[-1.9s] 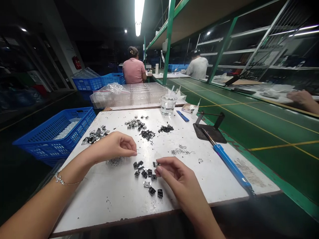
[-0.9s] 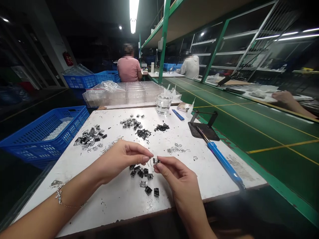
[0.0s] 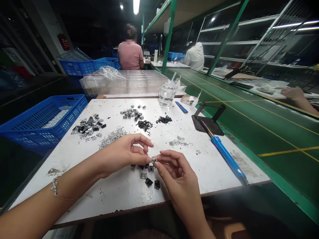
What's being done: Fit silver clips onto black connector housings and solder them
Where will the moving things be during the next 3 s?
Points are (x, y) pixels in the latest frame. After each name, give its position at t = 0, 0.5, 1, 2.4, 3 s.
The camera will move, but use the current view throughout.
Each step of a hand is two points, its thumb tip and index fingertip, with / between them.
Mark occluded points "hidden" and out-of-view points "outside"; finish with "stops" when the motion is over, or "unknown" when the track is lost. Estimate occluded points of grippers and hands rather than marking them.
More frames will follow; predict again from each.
blue soldering iron: (222, 149) (222, 149) (222, 149) (222, 149) (265, 168)
black connector housing with silver clip: (154, 161) (153, 163) (153, 163) (155, 148) (152, 143)
left hand: (154, 159)/(153, 148) (153, 162)/(152, 150) (154, 160)/(149, 153) (156, 153)/(155, 151) (152, 143)/(153, 146)
right hand: (157, 163)/(161, 154) (157, 163)/(161, 155) (156, 164)/(160, 158) (237, 153)/(226, 139) (252, 165)/(263, 166)

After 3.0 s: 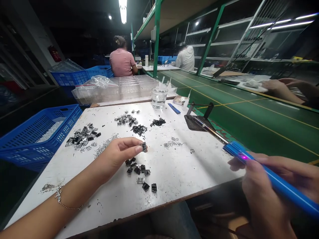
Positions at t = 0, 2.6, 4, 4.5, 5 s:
blue soldering iron: (248, 159) (212, 139) (215, 142) stops
left hand: (144, 147)/(146, 150) (109, 127)/(106, 128) (127, 138)/(124, 140) (119, 134)/(119, 137) (134, 127)/(132, 127)
right hand: (237, 158)/(246, 158) (210, 139)/(207, 127) (157, 162)/(156, 156) (156, 162)/(156, 157) (155, 162)/(154, 159)

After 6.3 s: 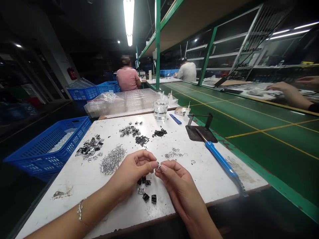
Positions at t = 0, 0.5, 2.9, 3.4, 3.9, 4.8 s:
blue soldering iron: (215, 153) (215, 153) (232, 215) (219, 171) (214, 152) (216, 156)
black connector housing with silver clip: (159, 167) (156, 165) (148, 160) (150, 161) (151, 163) (179, 167)
left hand: (160, 163)/(157, 161) (156, 168)/(154, 172) (147, 162)/(145, 163) (149, 162)/(148, 163) (151, 164)/(149, 166) (182, 167)/(179, 170)
right hand: (162, 166)/(163, 167) (161, 171)/(153, 170) (224, 203)/(231, 219) unknown

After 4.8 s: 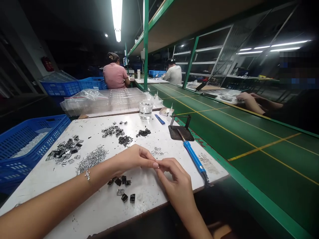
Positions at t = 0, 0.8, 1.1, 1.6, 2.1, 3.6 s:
black connector housing with silver clip: (157, 165) (167, 160) (168, 159) (142, 172) (142, 173) (127, 159)
left hand: (159, 164)/(156, 167) (150, 122)/(148, 121) (145, 121)/(140, 121) (141, 166)/(140, 170) (141, 167)/(139, 171) (124, 157)/(128, 162)
right hand: (159, 168)/(156, 165) (167, 162)/(165, 158) (168, 161)/(167, 156) (140, 178)/(142, 168) (140, 177)/(138, 170) (190, 155)/(189, 150)

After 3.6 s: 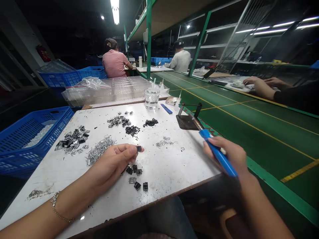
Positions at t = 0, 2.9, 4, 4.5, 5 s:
blue soldering iron: (211, 143) (202, 141) stops
black connector housing with silver clip: (139, 149) (140, 147) (157, 174) (157, 172) (161, 161)
left hand: (136, 147)/(140, 152) (138, 147)/(138, 150) (154, 148)/(153, 146) (140, 128)/(138, 131) (145, 127)/(142, 129)
right hand: (204, 144)/(204, 140) (212, 138)/(196, 129) (158, 179)/(154, 172) (158, 177)/(154, 171) (164, 165)/(160, 156)

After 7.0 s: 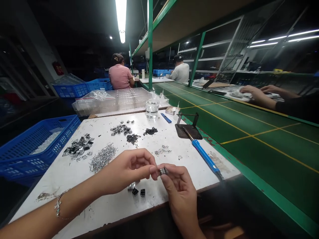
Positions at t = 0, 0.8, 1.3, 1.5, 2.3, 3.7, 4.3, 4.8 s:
black connector housing with silver clip: (162, 171) (149, 169) (148, 169) (147, 170) (147, 171) (146, 177) (146, 165) (139, 158)
left hand: (158, 167)/(156, 171) (147, 166)/(149, 164) (147, 169)/(146, 169) (146, 173)/(145, 170) (145, 173)/(145, 174) (141, 177)/(147, 177) (143, 171)/(146, 165) (138, 155)/(139, 157)
right hand: (164, 173)/(168, 168) (148, 170)/(146, 171) (148, 171)/(149, 168) (148, 172)/(149, 168) (149, 176)/(149, 171) (151, 183)/(147, 176) (192, 161)/(191, 147) (205, 157)/(204, 153)

